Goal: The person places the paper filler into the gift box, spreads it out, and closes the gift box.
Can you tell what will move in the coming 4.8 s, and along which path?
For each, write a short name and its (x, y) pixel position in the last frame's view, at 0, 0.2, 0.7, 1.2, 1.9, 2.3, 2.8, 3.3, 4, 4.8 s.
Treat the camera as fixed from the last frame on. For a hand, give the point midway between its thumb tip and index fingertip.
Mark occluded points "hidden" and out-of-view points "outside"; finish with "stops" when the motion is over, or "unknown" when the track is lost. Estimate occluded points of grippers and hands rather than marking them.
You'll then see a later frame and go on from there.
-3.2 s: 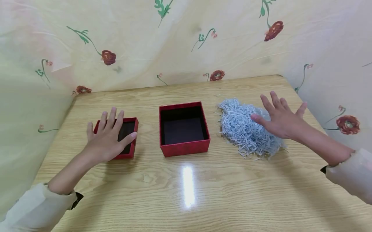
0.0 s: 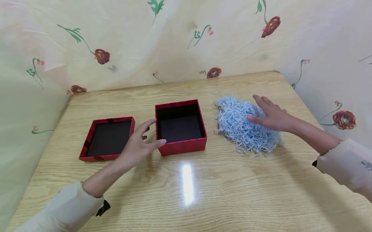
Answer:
light blue shredded paper filler: (246, 126) (246, 126) (246, 126) (245, 126) (244, 127) (245, 127) (249, 122) (255, 107) (255, 97) (252, 79)
right hand: (257, 105) (256, 106) (253, 106) (247, 116) (246, 122) (249, 121) (255, 111) (264, 95) (263, 84) (261, 65)

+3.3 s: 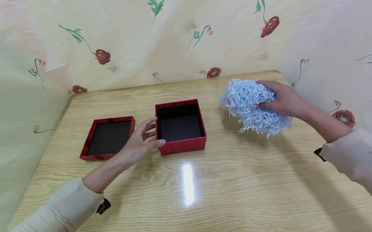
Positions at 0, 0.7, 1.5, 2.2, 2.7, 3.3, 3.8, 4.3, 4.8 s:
light blue shredded paper filler: (253, 107) (253, 97) (250, 79) (229, 83) (217, 88) (207, 95) (195, 105) (185, 108) (175, 115)
right hand: (263, 95) (262, 84) (259, 65) (237, 70) (225, 76) (218, 84) (201, 91) (187, 96) (178, 103)

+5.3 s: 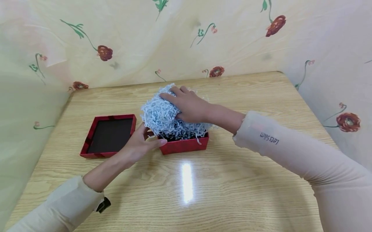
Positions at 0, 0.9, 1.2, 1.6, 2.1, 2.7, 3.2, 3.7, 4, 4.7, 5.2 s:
light blue shredded paper filler: (172, 117) (173, 119) (172, 119) (172, 120) (172, 123) (175, 122) (177, 123) stops
right hand: (173, 106) (176, 115) (177, 116) (176, 118) (164, 116) (167, 122) (171, 127) (169, 122) (172, 118) (173, 124) unknown

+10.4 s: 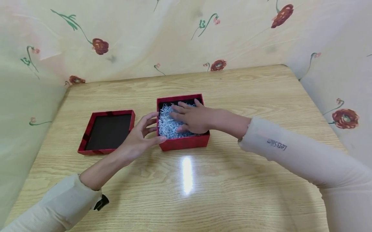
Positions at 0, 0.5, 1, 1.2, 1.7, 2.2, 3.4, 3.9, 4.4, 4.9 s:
left hand: (167, 124) (168, 125) (168, 126) (167, 125) (154, 123) (149, 122) (114, 111) (90, 107) (85, 114) (84, 119)

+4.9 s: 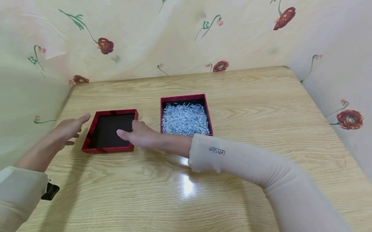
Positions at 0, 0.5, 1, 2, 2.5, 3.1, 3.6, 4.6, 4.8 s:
red gift box lid with black lining: (110, 131) (111, 131) (111, 131) (111, 132) (109, 125) (107, 115) (116, 103) (160, 93) (170, 92)
left hand: (89, 118) (94, 121) (98, 123) (98, 122) (94, 116) (90, 108) (100, 96) (144, 88) (153, 88)
right hand: (132, 126) (132, 129) (131, 132) (128, 134) (127, 126) (124, 117) (140, 104) (192, 96) (203, 96)

